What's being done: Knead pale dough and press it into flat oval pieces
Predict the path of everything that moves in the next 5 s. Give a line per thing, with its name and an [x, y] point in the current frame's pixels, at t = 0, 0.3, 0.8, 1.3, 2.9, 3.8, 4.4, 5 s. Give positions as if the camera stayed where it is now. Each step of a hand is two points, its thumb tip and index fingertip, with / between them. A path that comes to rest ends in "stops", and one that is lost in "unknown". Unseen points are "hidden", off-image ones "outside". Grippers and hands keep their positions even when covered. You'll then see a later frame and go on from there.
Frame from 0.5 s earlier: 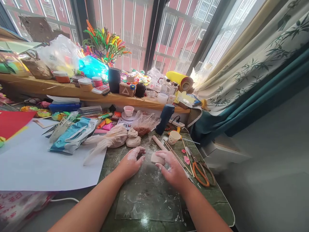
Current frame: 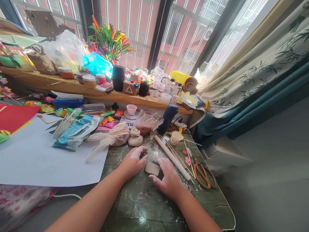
flat oval piece of pale dough: [153, 169] [151, 170] [187, 149] [153, 169] [156, 165] [193, 151] [157, 173] [153, 184]
left hand: [147, 158]/[149, 153] [146, 158]/[149, 153] [147, 158]/[149, 153] [146, 159]/[149, 154] [152, 169]/[155, 164] [148, 158]/[149, 157] stops
right hand: [152, 177]/[154, 159] [151, 177]/[149, 165] [184, 157]/[182, 146] [152, 176]/[152, 163] [153, 177]/[156, 158] [188, 179]/[195, 161] [154, 180]/[155, 166] [152, 191]/[149, 180]

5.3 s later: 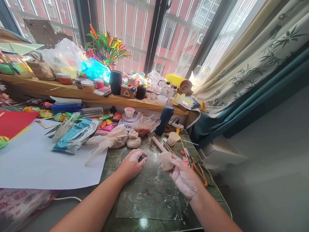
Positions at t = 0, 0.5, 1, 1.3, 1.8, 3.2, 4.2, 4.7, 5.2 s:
flat oval piece of pale dough: [167, 161] [147, 174] [147, 179] [151, 179] [205, 134] [152, 174] stops
left hand: [146, 159]/[147, 158] [145, 154]/[146, 154] [145, 155]/[146, 156] [146, 155]/[146, 156] [145, 155]/[146, 154] [147, 157]/[147, 156] [151, 165]/[152, 160] [144, 155]/[143, 156] [139, 131]/[139, 133]
right hand: [171, 157]/[169, 153] [156, 183]/[152, 170] [146, 190]/[145, 174] [149, 184]/[149, 172] [199, 143]/[206, 135] [159, 161]/[158, 159] [154, 161]/[153, 166] [163, 155]/[159, 154] [168, 153]/[162, 152]

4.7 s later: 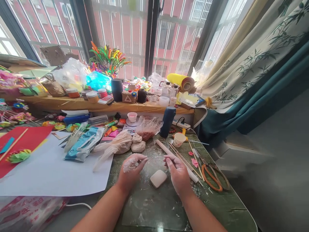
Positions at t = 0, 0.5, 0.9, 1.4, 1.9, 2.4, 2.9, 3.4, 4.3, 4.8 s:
lump of pale dough: [137, 139] [137, 139] [137, 139] [137, 139] [138, 138] [139, 141] [171, 160] [185, 163] [154, 154] [168, 163]
left hand: [146, 159]/[146, 160] [142, 135]/[141, 137] [139, 135]/[136, 133] [137, 140]/[136, 135] [137, 140]/[137, 137] [143, 145]/[142, 136] [172, 165]/[173, 147] [184, 174]/[194, 164] [154, 138]/[157, 149] [181, 166]/[181, 154]
right hand: [166, 159]/[163, 158] [172, 156]/[167, 155] [173, 156]/[167, 154] [173, 157]/[167, 156] [171, 158]/[165, 158] [172, 157]/[166, 157] [180, 150]/[167, 149] [187, 149]/[176, 155] [183, 160]/[180, 148] [183, 150]/[175, 151]

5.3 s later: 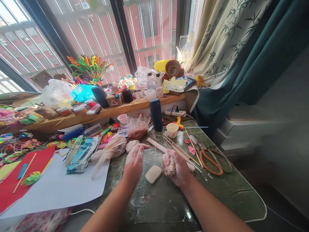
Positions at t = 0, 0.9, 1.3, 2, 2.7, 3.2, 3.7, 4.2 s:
lump of pale dough: [170, 168] [171, 161] [171, 159] [168, 161] [167, 159] [169, 162] [171, 160] hidden
left hand: [146, 149]/[152, 149] [131, 138]/[139, 147] [171, 172]/[181, 162] [131, 168]/[133, 166] [166, 161]/[167, 162] [172, 171]/[170, 150] [172, 166]/[175, 153] [172, 171]/[172, 156]
right hand: [169, 146]/[169, 161] [169, 142]/[155, 146] [172, 144]/[163, 152] [173, 144]/[168, 157] [167, 146]/[159, 147] [173, 148]/[163, 145] [170, 148]/[166, 151] [174, 146]/[153, 149]

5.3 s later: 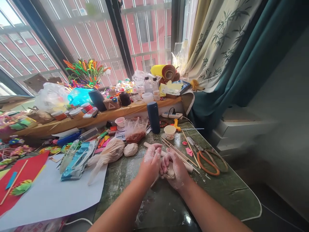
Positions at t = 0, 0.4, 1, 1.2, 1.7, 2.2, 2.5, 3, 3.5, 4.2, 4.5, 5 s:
lump of pale dough: [168, 169] [164, 166] [156, 161] [154, 159] hidden hidden hidden hidden hidden hidden hidden hidden
left hand: [159, 148]/[163, 148] [183, 173]/[184, 160] [166, 162]/[167, 147] [161, 160]/[159, 146] [130, 142]/[133, 135] [134, 142]/[132, 140] [129, 147]/[129, 143] [112, 155]/[116, 153] [115, 151]/[118, 151] [136, 154]/[137, 164] [137, 155]/[138, 163] [136, 155]/[139, 162]
right hand: [168, 147]/[168, 164] [176, 143]/[165, 147] [168, 150]/[153, 150] [166, 151]/[147, 155] [168, 146]/[155, 145] [142, 198]/[139, 167] [144, 198]/[139, 168] [130, 176]/[129, 158] [128, 180]/[130, 158] [134, 159]/[147, 171] [132, 160]/[144, 171] [145, 201]/[143, 170]

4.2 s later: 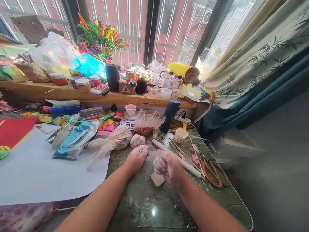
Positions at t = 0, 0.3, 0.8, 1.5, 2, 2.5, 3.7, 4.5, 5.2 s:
flat oval piece of pale dough: [158, 179] [158, 179] [158, 179] [160, 187] [167, 189] [158, 170] [155, 155] [154, 154] [148, 147]
left hand: [150, 147]/[148, 157] [151, 148]/[149, 157] [152, 149]/[150, 156] [152, 149]/[149, 156] [152, 150]/[149, 156] [152, 151]/[150, 157] [159, 159]/[156, 150] [158, 158]/[155, 148] [152, 145]/[149, 143]
right hand: [155, 153]/[163, 169] [150, 153]/[159, 168] [154, 197]/[151, 165] [154, 192]/[155, 181] [172, 198]/[163, 187] [168, 179]/[166, 175] [178, 139]/[183, 132] [175, 138]/[180, 142] [149, 200]/[146, 170]

